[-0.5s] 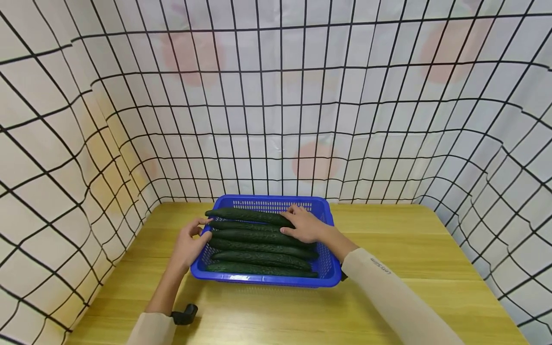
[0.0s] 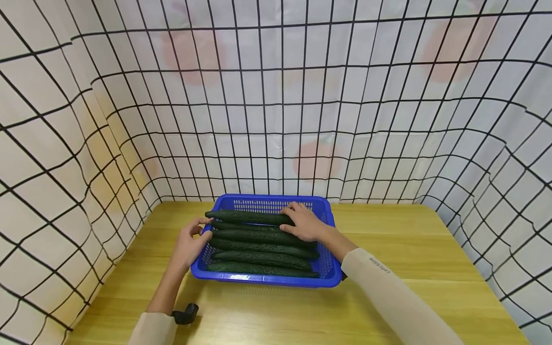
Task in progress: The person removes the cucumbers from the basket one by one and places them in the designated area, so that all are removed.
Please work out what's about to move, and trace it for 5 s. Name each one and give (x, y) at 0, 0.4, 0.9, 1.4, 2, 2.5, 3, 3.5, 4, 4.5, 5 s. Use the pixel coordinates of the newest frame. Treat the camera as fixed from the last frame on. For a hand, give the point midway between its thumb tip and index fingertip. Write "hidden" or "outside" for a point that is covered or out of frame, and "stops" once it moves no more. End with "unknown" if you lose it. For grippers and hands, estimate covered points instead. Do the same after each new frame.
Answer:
dark green cucumber: (258, 218) (258, 224) (260, 223) (264, 217) (302, 206) (345, 205) (382, 217) (383, 226) (377, 226) stops
right hand: (284, 219) (279, 225) (280, 222) (284, 216) (318, 205) (359, 206) (395, 219) (390, 225) (387, 223) (383, 223) (358, 209)

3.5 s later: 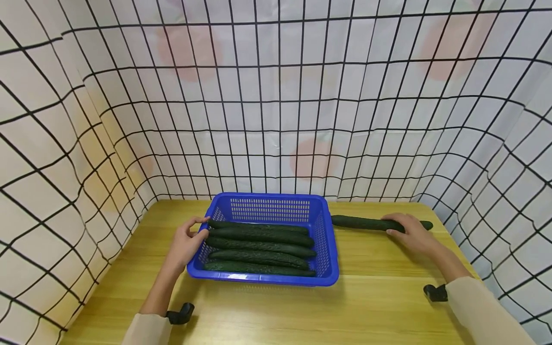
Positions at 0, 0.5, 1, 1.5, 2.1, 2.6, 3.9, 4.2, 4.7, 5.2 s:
right hand: (387, 223) (384, 222) (380, 222) (355, 208) (306, 196) (282, 198) (271, 224) (271, 224) (271, 222) (268, 219)

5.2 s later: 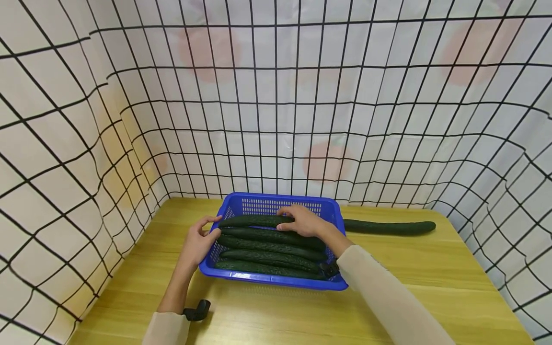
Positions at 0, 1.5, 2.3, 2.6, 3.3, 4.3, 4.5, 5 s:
dark green cucumber: (268, 220) (313, 208) (356, 214) (374, 216) (400, 225) (394, 238) stops
right hand: (280, 220) (329, 208) (369, 213) (384, 216) (414, 226) (396, 236) (396, 236) (392, 231)

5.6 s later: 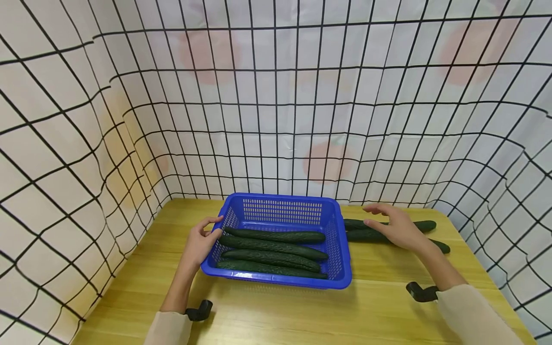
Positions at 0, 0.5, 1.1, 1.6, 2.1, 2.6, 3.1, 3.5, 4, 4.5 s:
dark green cucumber: (274, 236) (274, 236) (274, 236) (274, 236) (274, 236) (274, 236) (274, 236) (274, 232) (273, 221) (280, 212)
right hand: (368, 215) (337, 209) (298, 204) (284, 214) (279, 228) (283, 235) (285, 237) (285, 231) (286, 218) (295, 210)

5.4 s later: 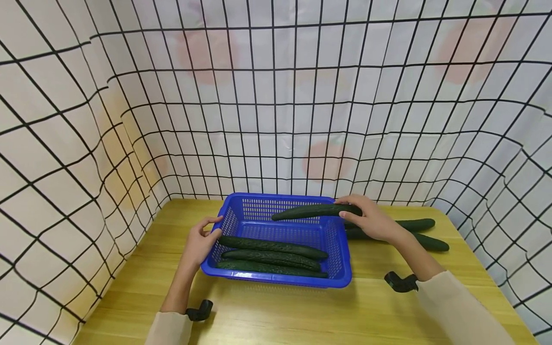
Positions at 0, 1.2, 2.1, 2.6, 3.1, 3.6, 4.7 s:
dark green cucumber: (324, 210) (394, 221) (399, 240) (397, 243) (399, 246) stops
right hand: (341, 208) (412, 222) (407, 239) (403, 242) (401, 244) (388, 230) (321, 217)

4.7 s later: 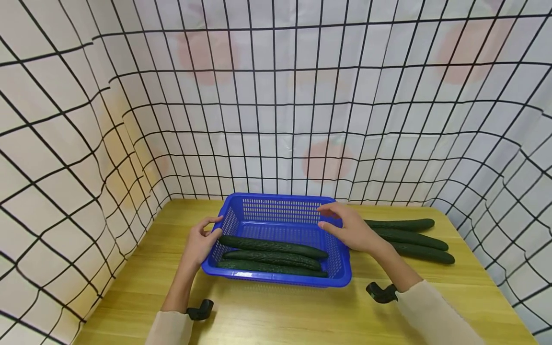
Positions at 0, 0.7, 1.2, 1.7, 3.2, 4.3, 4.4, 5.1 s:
dark green cucumber: (273, 245) (273, 245) (273, 245) (272, 244) (290, 221) (358, 220) (366, 220) (407, 233)
right hand: (322, 217) (289, 234) (289, 244) (290, 247) (310, 219) (378, 221) (386, 222) (429, 234)

